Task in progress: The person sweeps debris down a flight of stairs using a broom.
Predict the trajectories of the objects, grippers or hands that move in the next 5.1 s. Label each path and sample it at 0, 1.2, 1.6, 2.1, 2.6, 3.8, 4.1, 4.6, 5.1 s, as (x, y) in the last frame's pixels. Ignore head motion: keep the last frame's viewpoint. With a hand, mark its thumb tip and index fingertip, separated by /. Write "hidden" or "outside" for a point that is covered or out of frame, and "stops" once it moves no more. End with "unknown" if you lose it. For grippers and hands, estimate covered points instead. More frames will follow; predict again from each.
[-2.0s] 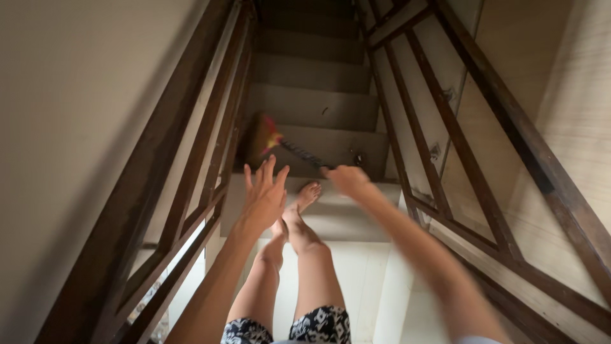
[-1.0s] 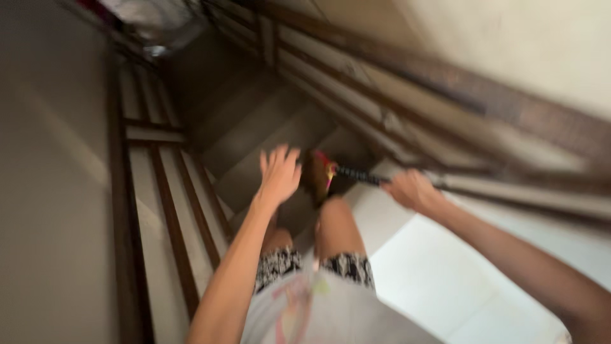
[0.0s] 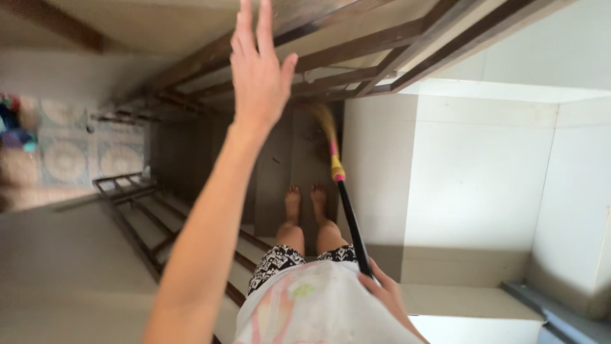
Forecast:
grass broom with black handle: (339, 179) (314, 164) (332, 164) (330, 161) (312, 162) (304, 169) (299, 163) (288, 159) (256, 158)
left hand: (295, 58)/(267, 7) (276, 46)/(259, 62) (274, 41)/(264, 39) (273, 42)/(259, 49) (250, 62)/(236, 42) (245, 62)/(237, 47) (242, 71)/(229, 51) (289, 111)/(292, 100) (278, 109)/(284, 91)
right hand: (361, 268)/(366, 252) (296, 217)/(301, 211) (322, 231)/(326, 224) (333, 200)/(335, 203) (298, 219)/(312, 207) (285, 206)/(299, 200) (319, 185)/(322, 174) (298, 164)/(296, 168) (258, 201)/(254, 204)

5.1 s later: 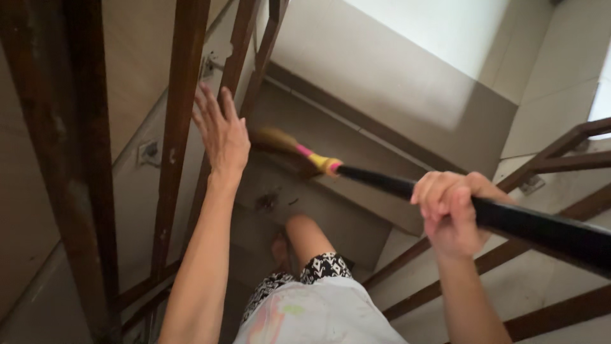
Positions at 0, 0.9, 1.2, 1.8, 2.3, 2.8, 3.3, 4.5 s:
grass broom with black handle: (334, 167) (444, 231) (406, 217) (440, 231) (354, 182) (349, 161) (335, 176) (304, 245)
left hand: (245, 124)/(223, 93) (254, 140)/(221, 117) (250, 143)/(220, 117) (246, 147)/(218, 117) (238, 147)/(217, 118) (236, 149)/(218, 118) (235, 150)/(218, 117) (222, 179)/(210, 166)
right hand: (445, 189)/(439, 205) (417, 255)/(428, 250) (350, 204)/(359, 218) (391, 192)/(393, 192) (300, 200)/(315, 199) (355, 161)/(363, 171) (473, 243)/(447, 239) outside

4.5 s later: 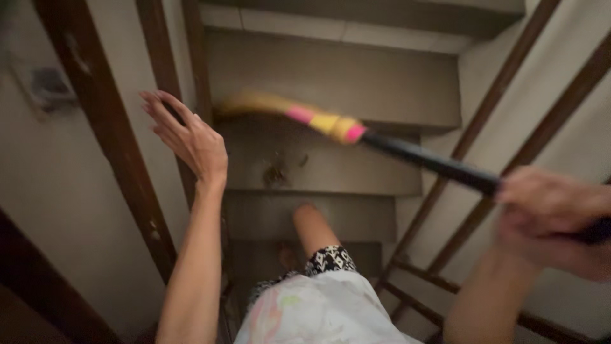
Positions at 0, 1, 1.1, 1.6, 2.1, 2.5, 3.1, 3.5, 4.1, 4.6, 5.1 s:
grass broom with black handle: (354, 133) (491, 90) (506, 130) (323, 152) (433, 242) (399, 210) (407, 193) (412, 196) (272, 213) (296, 173) (287, 214)
left hand: (195, 120)/(166, 96) (253, 132)/(241, 109) (241, 138)/(223, 113) (227, 141)/(209, 120) (220, 148)/(209, 134) (220, 147)/(215, 144) (218, 152)/(213, 150) (221, 153)/(215, 152) (215, 157)/(210, 157) stops
right hand: outside/(554, 222) (465, 76)/(480, 82) (453, 77)/(465, 80) (252, 162)/(271, 159) outside (369, 192)/(373, 191) (370, 164)/(378, 172) (445, 194)/(443, 200) (255, 232)/(272, 239) (295, 212)/(309, 205) (342, 274)/(344, 255)

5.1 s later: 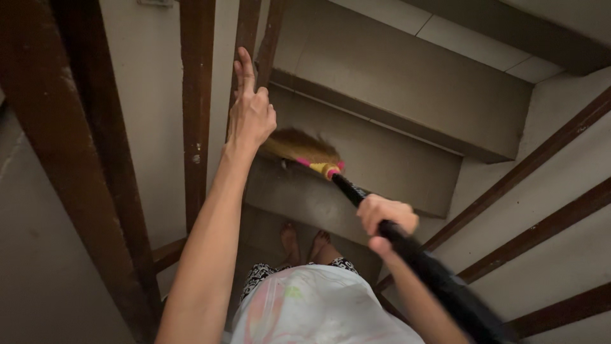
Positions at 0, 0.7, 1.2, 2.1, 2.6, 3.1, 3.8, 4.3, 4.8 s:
grass broom with black handle: (332, 173) (320, 168) (327, 189) (338, 183) (331, 162) (331, 150) (318, 211) (439, 229) (355, 199)
left hand: (266, 105)/(263, 105) (259, 106)/(258, 103) (261, 104)/(260, 98) (271, 118)/(263, 108) (251, 149)/(234, 141) (262, 121)/(249, 113) (259, 127)/(248, 122) (259, 131)/(249, 131) (263, 133)/(251, 134)
right hand: (374, 244)/(375, 232) (332, 227)/(342, 216) (361, 262)/(373, 256) (349, 200)/(366, 207) (303, 183)/(323, 183) (385, 146)/(392, 159) (349, 262)/(363, 265) (514, 274)/(499, 287) (295, 206)/(310, 215)

